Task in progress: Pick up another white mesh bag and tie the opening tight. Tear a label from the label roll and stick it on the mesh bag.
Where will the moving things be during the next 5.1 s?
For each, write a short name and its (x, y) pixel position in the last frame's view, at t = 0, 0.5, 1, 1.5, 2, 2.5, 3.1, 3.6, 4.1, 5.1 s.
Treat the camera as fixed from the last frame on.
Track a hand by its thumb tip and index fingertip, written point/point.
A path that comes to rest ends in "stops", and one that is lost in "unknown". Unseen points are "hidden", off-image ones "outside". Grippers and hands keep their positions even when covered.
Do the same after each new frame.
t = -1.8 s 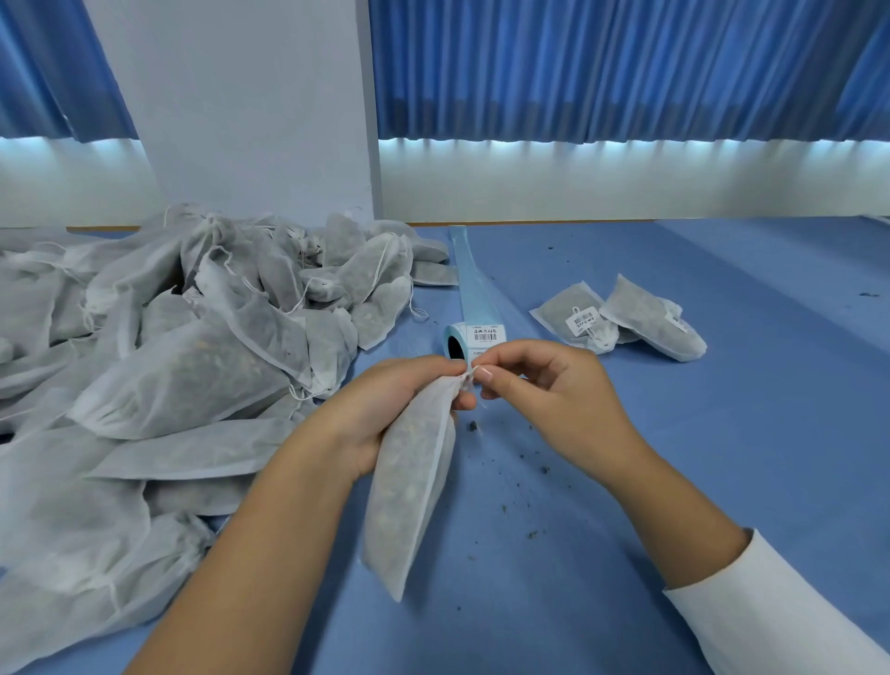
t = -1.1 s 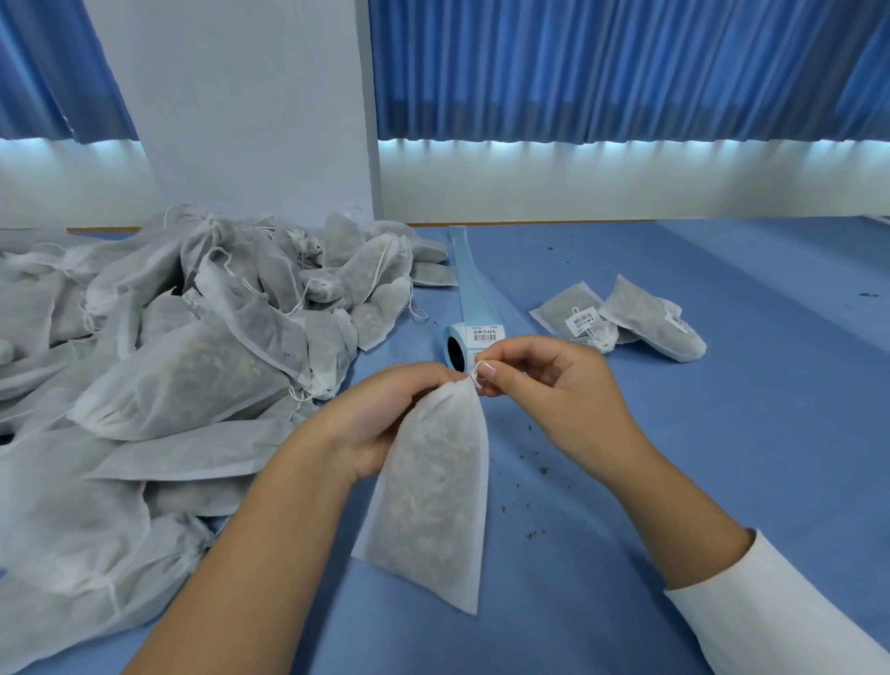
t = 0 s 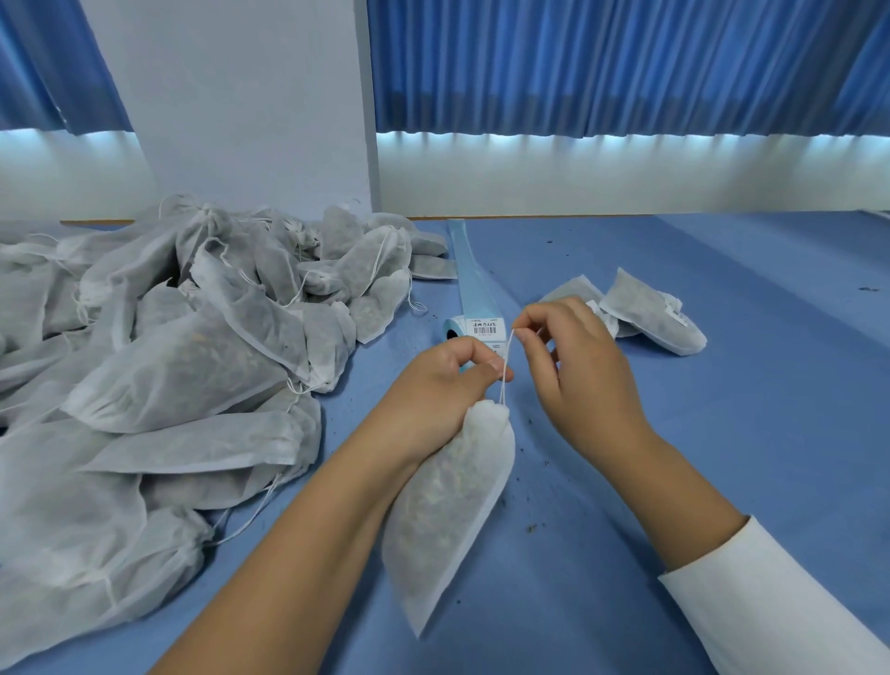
white mesh bag: (445, 508) (442, 508) (431, 497) (439, 502) (457, 504) (441, 470) (436, 401) (451, 374) (457, 367) (441, 390)
blue label roll: (476, 334) (476, 334) (476, 334) (476, 334) (476, 334) (476, 334) (476, 334) hidden hidden (484, 366)
left hand: (496, 368)/(514, 379) (500, 360)/(519, 373) (474, 348)/(481, 367) (476, 359)/(484, 377) (488, 352)/(503, 371) (459, 384)/(472, 368) (404, 316)/(428, 340) (441, 329)/(447, 346) (454, 344)/(456, 344) (439, 373)/(464, 332)
right hand: (523, 329)/(514, 329) (523, 323)/(516, 322) (523, 310)/(490, 353) (499, 348)/(495, 358) (514, 330)/(510, 335) (538, 309)/(534, 311) (450, 382)/(443, 380) (472, 365)/(463, 357) (513, 359)/(476, 343) (479, 384)/(476, 333)

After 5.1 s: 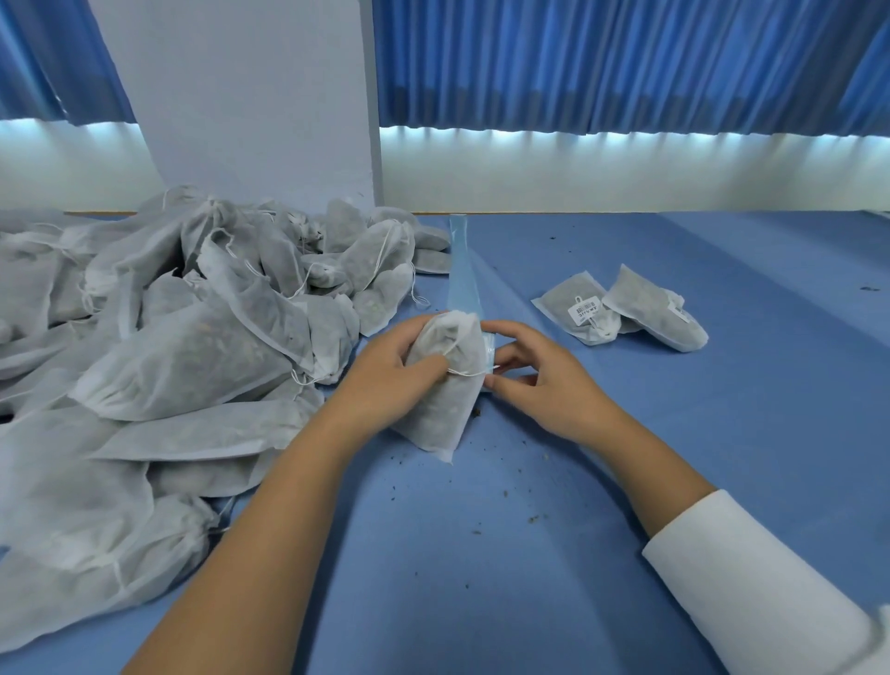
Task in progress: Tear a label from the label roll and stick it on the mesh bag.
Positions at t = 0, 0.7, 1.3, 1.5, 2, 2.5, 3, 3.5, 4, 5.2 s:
white mesh bag: (445, 383) (440, 393) (441, 394) (441, 393) (439, 393) (438, 389) (443, 387) (447, 382) (465, 378) (486, 384)
white barcode label: (489, 321) (489, 321) (493, 352) (492, 355) (490, 356) (494, 334) (514, 313) (514, 317) (494, 322) (494, 342)
left hand: (443, 365)/(469, 325) (433, 372)/(466, 350) (437, 374)/(474, 340) (437, 376)/(474, 341) (434, 374)/(467, 353) (433, 372)/(469, 345) (439, 370)/(469, 347) (440, 362)/(465, 320) (476, 362)/(462, 340) (499, 370)/(484, 343)
right hand: (483, 377)/(480, 327) (497, 357)/(491, 333) (500, 348)/(493, 336) (500, 350)/(493, 343) (498, 348)/(498, 346) (509, 339)/(507, 343) (524, 321)/(531, 316) (528, 320)/(539, 289) (509, 323)/(529, 306) (496, 340)/(532, 329)

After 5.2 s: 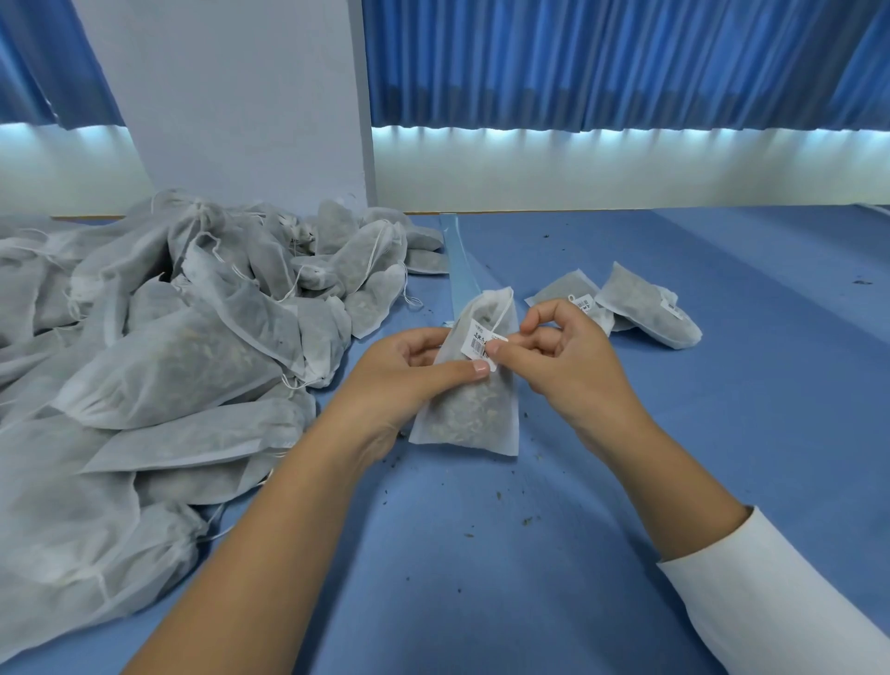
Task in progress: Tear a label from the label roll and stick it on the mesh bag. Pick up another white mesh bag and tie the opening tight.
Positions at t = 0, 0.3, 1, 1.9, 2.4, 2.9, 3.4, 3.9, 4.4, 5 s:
white mesh bag: (473, 387) (466, 388) (477, 378) (449, 332) (668, 330) stops
white mesh bag: (321, 337) (321, 337) (321, 337) (321, 337) (313, 324) (368, 288) (455, 339) (481, 320) (410, 434) (401, 460)
white barcode label: (481, 344) (475, 353) (475, 340) (439, 304) (678, 345) stops
left hand: (490, 371)/(475, 343) (461, 330)/(473, 346) (453, 320)/(473, 335) (363, 301)/(383, 327) (370, 372)/(351, 365) (367, 317)/(371, 307) (447, 308)/(438, 330) (458, 338)/(469, 284) (435, 351)/(463, 313) (462, 338)/(485, 375)
right hand: (487, 341)/(523, 329) (481, 348)/(518, 335) (482, 331)/(481, 353) (483, 354)/(487, 356) (513, 340)/(506, 312) (517, 337)/(510, 315) (446, 383)/(451, 299) (483, 339)/(479, 298) (531, 306)/(487, 337) (503, 312)/(456, 305)

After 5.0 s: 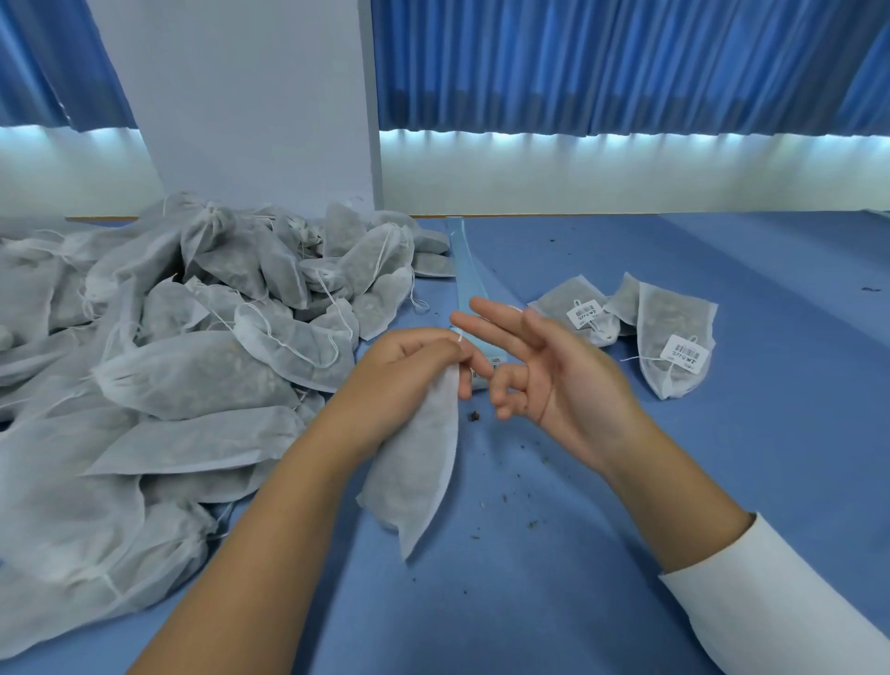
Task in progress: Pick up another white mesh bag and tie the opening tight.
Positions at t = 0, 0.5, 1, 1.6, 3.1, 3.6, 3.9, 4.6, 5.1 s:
white mesh bag: (414, 459) (431, 451) (413, 485) (429, 466) (431, 484) (425, 482) (425, 484) (451, 487) (441, 483)
left hand: (470, 341)/(492, 377) (449, 336)/(477, 318) (490, 365)/(485, 411) (467, 341)/(477, 379) (475, 367)/(473, 395) (467, 371)/(485, 389) (470, 366)/(491, 386) (474, 365)/(491, 378) (479, 376)/(485, 390)
right hand: (511, 315)/(464, 308) (465, 376)/(454, 380) (480, 353)/(485, 348) (477, 364)/(492, 347) (476, 379)/(475, 382) (475, 380)/(463, 357) (477, 371)/(468, 365) (485, 359)/(476, 356) (489, 355)/(484, 354)

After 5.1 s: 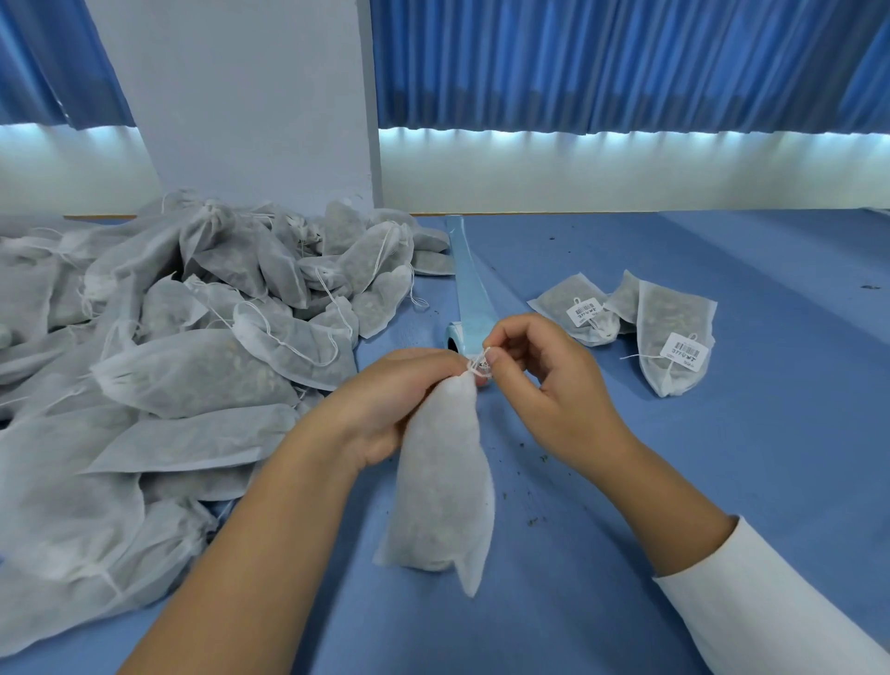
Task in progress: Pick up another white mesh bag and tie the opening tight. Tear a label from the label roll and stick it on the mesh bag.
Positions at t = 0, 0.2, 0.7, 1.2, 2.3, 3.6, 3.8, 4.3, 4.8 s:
white mesh bag: (441, 480) (415, 502) (475, 519) (451, 488) (445, 472) (455, 502) (457, 490) (454, 396) (443, 353)
left hand: (479, 374)/(485, 388) (488, 363)/(503, 377) (495, 372)/(524, 375) (461, 336)/(476, 343) (459, 323)/(476, 323) (470, 337)/(484, 350) (455, 326)/(474, 338) (412, 348)/(419, 316) (407, 319)/(403, 299)
right hand: (489, 352)/(483, 351) (504, 339)/(501, 339) (517, 328)/(508, 327) (509, 340)/(506, 335) (482, 354)/(492, 327) (510, 323)/(504, 327) (505, 326)/(501, 326) (471, 355)/(466, 351) (474, 348)/(468, 346)

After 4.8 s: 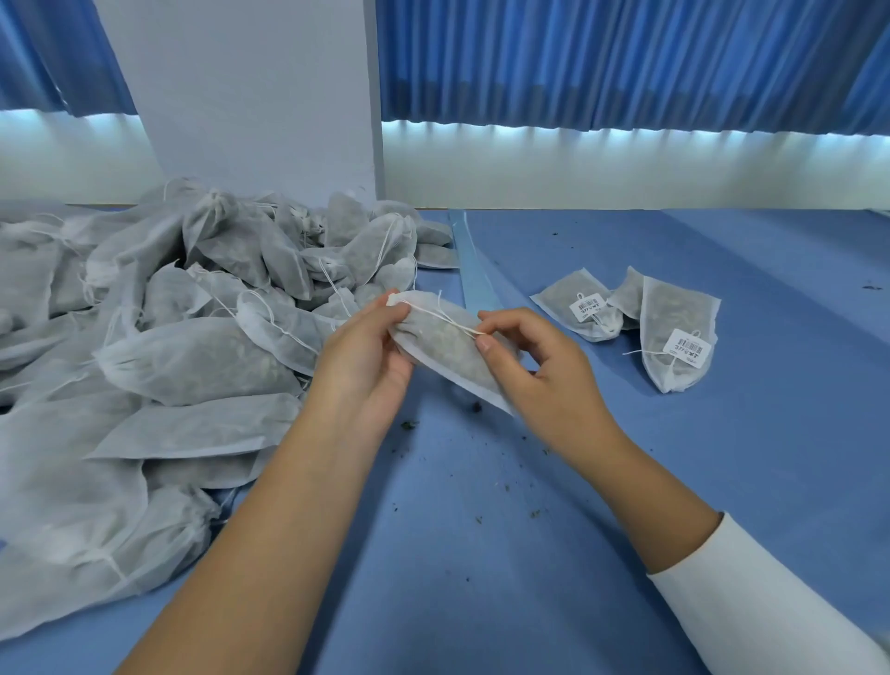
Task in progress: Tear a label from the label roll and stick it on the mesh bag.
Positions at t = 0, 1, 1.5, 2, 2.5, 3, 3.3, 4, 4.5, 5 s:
white mesh bag: (448, 345) (411, 322) (407, 312) (431, 325) (436, 324) (438, 325) (437, 325) (437, 325) (443, 328) (445, 328)
blue label roll: (490, 350) (490, 350) (475, 365) (471, 381) (471, 388) (473, 389) (470, 388) (467, 385) (469, 390) (475, 396)
white barcode label: (491, 355) (491, 355) (491, 355) (491, 355) (471, 374) (476, 373) (473, 372) (468, 373) (472, 380) (488, 382)
left hand: (411, 310)/(408, 290) (405, 297)/(410, 313) (389, 288)/(415, 295) (412, 293)/(440, 309) (419, 290)/(444, 308) (418, 291)/(444, 306) (419, 292)/(446, 308) (412, 290)/(441, 305) (425, 291)/(457, 306) (423, 293)/(460, 313)
right hand: (478, 340)/(473, 338) (509, 359)/(526, 331) (487, 359)/(486, 327) (479, 375)/(473, 349) (484, 366)/(474, 352) (492, 363)/(487, 358) (488, 360)/(486, 359) (487, 374)/(486, 371) (486, 375)/(482, 370) (503, 364)/(500, 370)

